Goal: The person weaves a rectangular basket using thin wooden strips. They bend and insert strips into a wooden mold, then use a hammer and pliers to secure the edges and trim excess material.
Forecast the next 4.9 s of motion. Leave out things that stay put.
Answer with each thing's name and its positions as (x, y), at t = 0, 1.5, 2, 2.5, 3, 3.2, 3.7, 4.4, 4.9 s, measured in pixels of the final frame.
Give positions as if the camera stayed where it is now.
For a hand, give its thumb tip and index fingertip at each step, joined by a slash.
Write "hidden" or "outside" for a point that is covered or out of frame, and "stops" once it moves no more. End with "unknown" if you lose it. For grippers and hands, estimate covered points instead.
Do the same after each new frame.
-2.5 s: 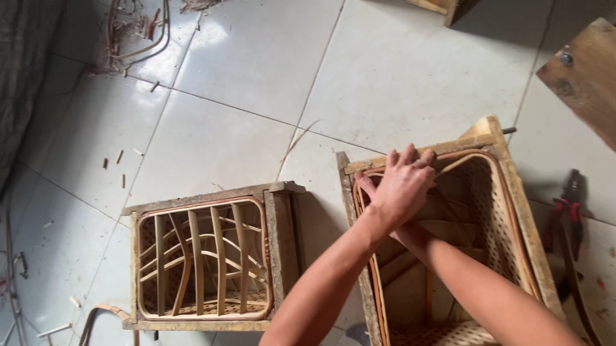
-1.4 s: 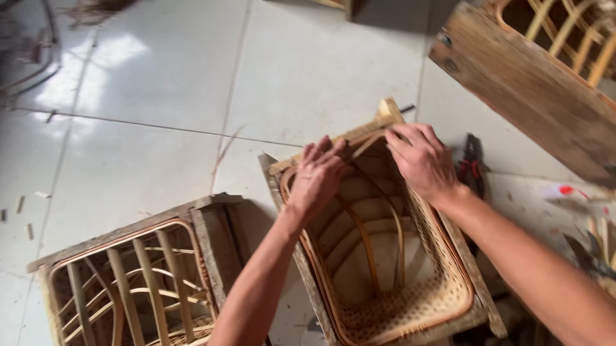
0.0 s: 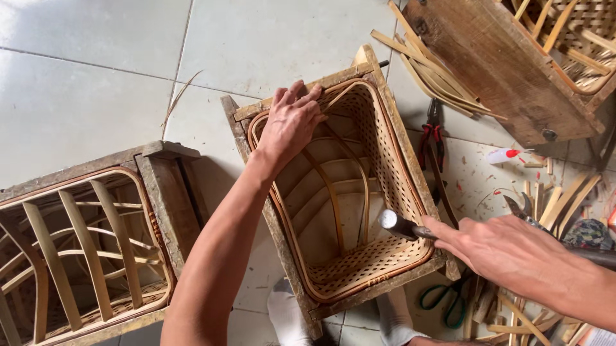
hammer: (472, 238) (452, 280) (429, 311) (470, 198) (401, 101) (396, 100) (275, 141) (479, 302) (461, 307)
left hand: (321, 116)/(314, 114) (314, 115)/(308, 112) (314, 115)/(307, 113) (311, 121)/(307, 115) (308, 124)/(305, 120) (312, 126)/(308, 121) (289, 111)/(302, 93) (314, 116)/(311, 114) (310, 116)/(304, 114)
right hand: (450, 254)/(433, 220) (430, 294)/(423, 256) (425, 318)/(406, 280) (439, 182)/(438, 199) (384, 98)/(380, 93) (379, 95)/(379, 102) (266, 137)/(258, 117) (468, 292)/(478, 278) (455, 311)/(466, 295)

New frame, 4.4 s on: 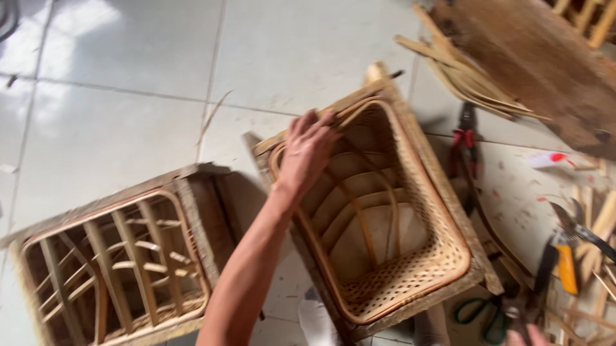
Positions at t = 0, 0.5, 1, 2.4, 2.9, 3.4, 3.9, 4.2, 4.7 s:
hammer: (520, 329) (499, 332) (486, 332) stops
left hand: (335, 135)/(333, 133) (332, 136)/(326, 134) (328, 135)/(322, 133) (331, 140)/(326, 135) (330, 145)/(327, 141) (330, 145)/(323, 123) (330, 141)/(326, 124) (329, 140)/(316, 116) (320, 140)/(312, 119)
right hand: (506, 316)/(518, 301) (492, 335)/(504, 317) (466, 270)/(468, 269) (312, 231)/(315, 219) (296, 227)/(284, 218) (404, 169)/(380, 166) (412, 170)/(384, 167) (410, 170)/(384, 164) (450, 48)/(447, 46)

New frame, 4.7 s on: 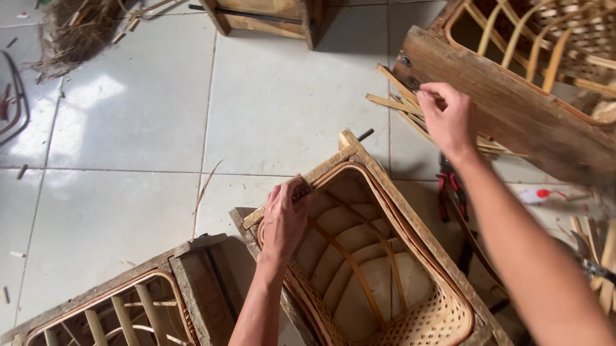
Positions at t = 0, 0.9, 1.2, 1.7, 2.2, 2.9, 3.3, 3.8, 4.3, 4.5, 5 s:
wooden mold with woven basket: (366, 269) (366, 269) (366, 269) (366, 269) (366, 269) (366, 269) (381, 269) (369, 253) (355, 243) (376, 256) (396, 272)
hammer: outside outside outside outside outside outside outside outside outside outside (399, 306)
thin bamboo strip: hidden (471, 230) (408, 239) (405, 239) (399, 245) (398, 254) (382, 210) stops
left hand: (311, 196)/(299, 178) (314, 192)/(311, 179) (312, 194)/(309, 180) (312, 194)/(310, 180) (306, 199)/(311, 176) (305, 204)/(322, 181) (305, 207)/(280, 185) (278, 236)/(259, 242) (279, 242)/(251, 248) (276, 262)/(259, 263) (292, 263)/(269, 260)
right hand: (421, 95)/(419, 93) (410, 163)/(393, 137) (369, 190)/(363, 166) (368, 185)/(363, 165) (351, 207)/(343, 189) (342, 218)/(335, 202) (448, 324)/(448, 307) (477, 285)/(490, 260) outside outside (409, 271)/(376, 280)

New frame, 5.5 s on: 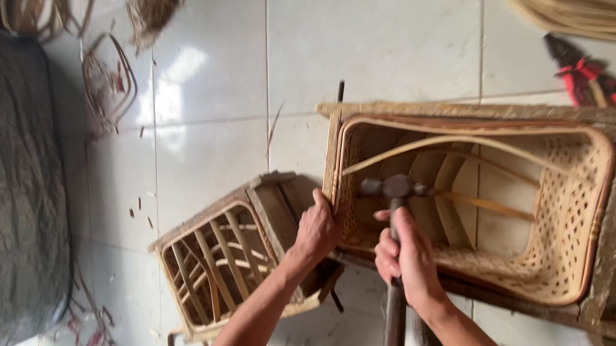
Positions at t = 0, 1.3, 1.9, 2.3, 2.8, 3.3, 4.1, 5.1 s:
wooden mold with woven basket: (470, 210) (467, 206) (483, 201) (482, 201) (479, 190) (469, 189) (471, 203) (474, 185)
hammer: (397, 245) (395, 216) (411, 173) (369, 160) (362, 306) (358, 251) (352, 216) (374, 284)
left hand: (345, 204)/(325, 204) (353, 200)/(315, 185) (362, 180)/(342, 184) (360, 178)/(342, 181) (371, 175)/(359, 177) (366, 177)/(353, 173) (354, 199)/(339, 203) (355, 180)/(332, 174)
right hand: (392, 207)/(366, 216) (376, 187)/(379, 171) (387, 128)/(389, 131) (361, 143)/(365, 129) (387, 296)/(364, 251) (374, 251)/(360, 222) (362, 210)/(348, 179) (376, 293)/(362, 259)

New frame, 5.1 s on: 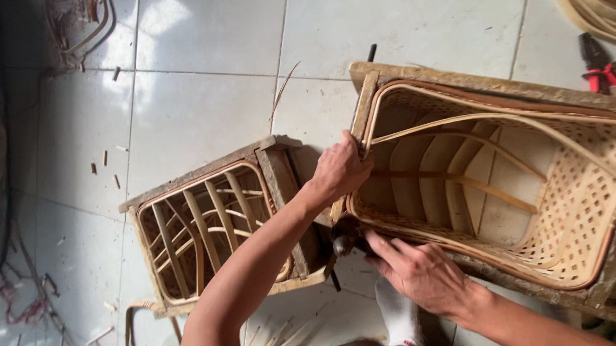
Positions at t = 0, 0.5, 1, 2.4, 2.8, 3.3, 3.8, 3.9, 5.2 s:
wooden mold with woven basket: (481, 183) (468, 193) (458, 191) (465, 179) (455, 185) (462, 202) (435, 195) (439, 192) (441, 195)
hammer: (390, 258) outside outside outside outside outside outside stops
left hand: (372, 160)/(346, 151) (373, 160)/(353, 139) (470, 289)/(471, 234) (481, 287)/(484, 247) (557, 133)/(548, 87) (567, 144)/(565, 102) (537, 135)/(546, 98) (535, 134)/(543, 93) (549, 133)/(561, 89)
right hand: (380, 270)/(371, 235) outside outside outside outside (608, 286)/outside outside outside (571, 127)/(594, 88)

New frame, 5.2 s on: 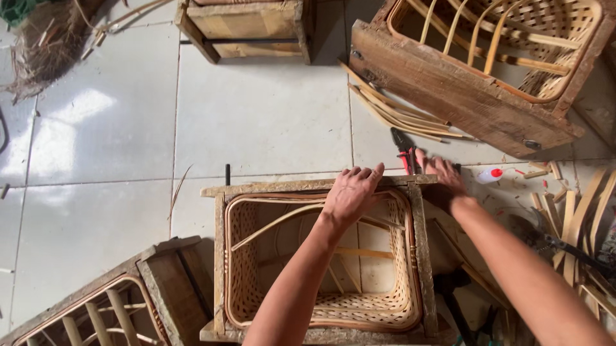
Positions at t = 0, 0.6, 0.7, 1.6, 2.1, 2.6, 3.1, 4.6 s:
wooden mold with woven basket: (322, 259) (343, 257) (336, 258) (328, 266) (332, 258) (337, 258) (332, 260) (328, 247)
red-handled pliers: (406, 154) (505, 219) (481, 257) (408, 246) (472, 244) (489, 228) (419, 242) (442, 199)
left hand: (380, 198)/(377, 166) (392, 182)/(400, 159) (393, 183)/(402, 162) (388, 186)/(397, 169) (397, 202)/(379, 167) (395, 198)/(374, 171) (403, 197)/(385, 171) (354, 196)/(345, 156)
right hand: (414, 182)/(418, 153) (498, 230)/(485, 224) (488, 276)/(462, 256) (415, 264)/(398, 252) (468, 281)/(443, 260) (489, 250)/(475, 246) (422, 256)/(398, 254) (477, 240)/(467, 226)

